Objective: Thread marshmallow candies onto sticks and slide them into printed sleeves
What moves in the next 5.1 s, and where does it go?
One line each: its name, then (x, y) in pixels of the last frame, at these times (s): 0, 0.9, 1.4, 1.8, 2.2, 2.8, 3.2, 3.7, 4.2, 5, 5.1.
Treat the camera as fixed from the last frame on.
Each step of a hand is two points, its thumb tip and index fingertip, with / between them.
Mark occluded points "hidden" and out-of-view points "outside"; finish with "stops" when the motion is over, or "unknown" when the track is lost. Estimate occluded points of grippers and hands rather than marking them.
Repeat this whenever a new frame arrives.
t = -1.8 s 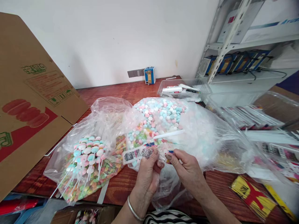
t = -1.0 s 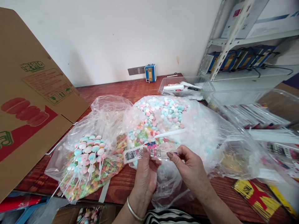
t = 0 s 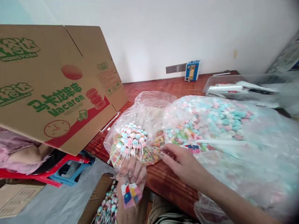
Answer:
printed clear plastic sleeve: (129, 187) (129, 158) (174, 153) (182, 156) (183, 155) (184, 153) (185, 156) (187, 157) (187, 151) (193, 152) (191, 150)
pastel marshmallow candy skewer: hidden (145, 127) (223, 172) (230, 176) (231, 176) (231, 182) (240, 189) (234, 181) (230, 176) (226, 176) (221, 175)
left hand: (124, 170)/(125, 175) (123, 156)/(125, 158) (173, 146)/(171, 149) (182, 149)/(179, 153) (184, 151)/(180, 153) (186, 151)/(182, 153) (185, 151)/(182, 153) (188, 152)/(186, 156) (188, 148)/(186, 151) (198, 147)/(191, 148) (198, 146)/(193, 145)
right hand: (164, 153)/(161, 156) (164, 137)/(161, 144) (286, 212)/(268, 195) (290, 218)/(269, 201) (291, 216)/(272, 208) outside/(275, 207) (298, 223)/(280, 211) (283, 210)/(267, 206) outside/(269, 206) (274, 211)/(264, 217) (266, 214)/(256, 215)

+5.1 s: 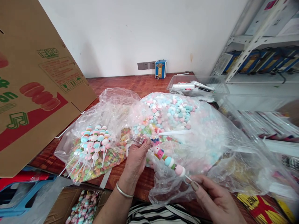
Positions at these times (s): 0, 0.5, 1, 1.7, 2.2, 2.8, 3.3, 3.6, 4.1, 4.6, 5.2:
printed clear plastic sleeve: (146, 144) (147, 141) (146, 141) (147, 142) (149, 142) (149, 138) (149, 140) (151, 140) (150, 138) (151, 141) (152, 143)
pastel marshmallow candy skewer: (169, 162) (160, 162) (159, 157) (159, 156) (160, 156) (160, 154) (159, 156) (159, 155) (162, 154) (158, 150) (157, 152)
left hand: (151, 140)/(149, 139) (149, 134)/(150, 134) (148, 134)/(150, 134) (150, 135)/(155, 138) (150, 136)/(159, 138) (151, 136)/(156, 139) (150, 137)/(156, 142) (154, 139)/(160, 145) (153, 131)/(154, 129) (156, 135)/(160, 138) (156, 131)/(157, 131)
right hand: (191, 185)/(188, 187) (176, 177)/(171, 187) (174, 177)/(172, 176) (174, 174)/(172, 173) (174, 169)/(173, 179) (174, 169)/(171, 179) (172, 177)/(167, 170) (171, 172)/(167, 174) (174, 166)/(172, 176) (174, 172)/(170, 175) (174, 173)/(170, 178)

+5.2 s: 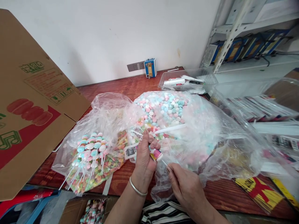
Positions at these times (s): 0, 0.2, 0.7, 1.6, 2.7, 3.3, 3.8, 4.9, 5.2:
printed clear plastic sleeve: (146, 142) (150, 139) (151, 143) (151, 144) (157, 141) (154, 143) (154, 142) (154, 145) (161, 134)
pastel marshmallow candy skewer: (153, 151) (156, 145) (156, 151) (156, 149) (162, 147) (159, 149) (158, 147) (158, 150) (164, 138)
left hand: (149, 130)/(150, 131) (160, 138)/(162, 139) (157, 134)/(157, 138) (148, 134)/(155, 137) (159, 138)/(162, 137) (151, 134)/(157, 138) (147, 131)/(152, 128) (153, 135)/(157, 138) (165, 143)/(160, 137)
right hand: (170, 169)/(168, 174) (171, 163)/(168, 167) (169, 166)/(168, 171) (171, 165)/(173, 176) (173, 163)/(174, 172) (172, 168)/(168, 169) (174, 163)/(175, 175) (170, 166)/(168, 171) (177, 158)/(175, 165)

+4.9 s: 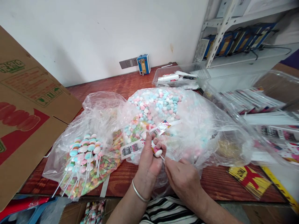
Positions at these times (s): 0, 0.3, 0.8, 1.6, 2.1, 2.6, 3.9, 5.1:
printed clear plastic sleeve: (150, 144) (157, 132) (158, 132) (147, 143) (146, 143) (148, 145) (147, 140) (162, 129)
pastel marshmallow candy skewer: (154, 148) (160, 136) (161, 136) (152, 148) (151, 147) (151, 149) (150, 144) (163, 133)
left hand: (148, 133)/(153, 136) (160, 141)/(156, 135) (163, 150)/(161, 145) (147, 133)/(149, 133) (145, 131)/(147, 134) (145, 131)/(152, 133) (146, 131)/(153, 132) (166, 145)/(161, 137)
right hand: (166, 164)/(165, 168) (173, 155)/(172, 162) (174, 156)/(171, 160) (165, 161)/(162, 171) (169, 162)/(166, 154) (164, 162)/(163, 172) (167, 158)/(164, 164) (171, 150)/(170, 160)

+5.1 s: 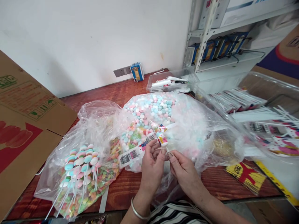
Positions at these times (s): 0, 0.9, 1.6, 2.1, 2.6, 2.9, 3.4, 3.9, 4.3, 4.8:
printed clear plastic sleeve: (158, 134) (159, 135) (157, 139) (158, 138) (157, 139) (145, 147) (146, 151) (152, 168) (154, 170) (166, 165)
pastel marshmallow candy skewer: (160, 137) (160, 137) (159, 141) (160, 140) (159, 141) (148, 150) (147, 153) (153, 170) (155, 174) (167, 168)
left hand: (164, 149)/(158, 141) (161, 152)/(162, 148) (161, 157)/(165, 155) (161, 154)/(158, 147) (161, 151)/(158, 148) (135, 133)/(139, 132) (137, 137)/(145, 139) (146, 148)/(151, 151) (147, 153)/(152, 155) (159, 172)/(159, 164)
right hand: (168, 154)/(169, 164) (169, 157)/(169, 167) (169, 159)/(169, 169) (170, 160)/(171, 171) (169, 158)/(167, 166) (164, 168)/(164, 177) (160, 174)/(162, 185) (165, 181)/(162, 177) (170, 186)/(166, 187) (180, 185)/(176, 187)

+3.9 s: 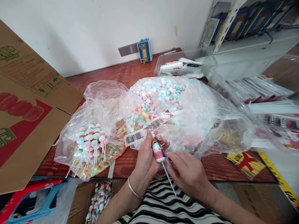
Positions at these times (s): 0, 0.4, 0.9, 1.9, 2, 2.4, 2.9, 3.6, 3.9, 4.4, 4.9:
printed clear plastic sleeve: (156, 148) (158, 150) (171, 147) (169, 146) (168, 148) (167, 154) (166, 157) (165, 157) (155, 137) (157, 130) (158, 132)
pastel marshmallow candy skewer: (157, 150) (159, 153) (171, 150) (170, 150) (169, 152) (168, 154) (166, 155) (165, 155) (155, 137) (156, 129) (156, 129)
left hand: (152, 131)/(156, 133) (153, 135)/(157, 138) (163, 152)/(163, 145) (163, 164)/(166, 164) (162, 166)/(165, 167) (160, 173)/(166, 176) (162, 182)/(165, 185) (168, 176)/(175, 165) (164, 141)/(167, 140) (165, 135)/(170, 135) (159, 136)/(168, 130)
right hand: (168, 160)/(165, 156) (172, 164)/(169, 165) (181, 164)/(178, 166) (181, 164)/(178, 166) (181, 166)/(178, 167) (182, 171)/(178, 173) (184, 177)/(180, 183) (179, 179)/(181, 186) (172, 151)/(169, 160) (171, 150)/(167, 155) (167, 148)/(167, 156)

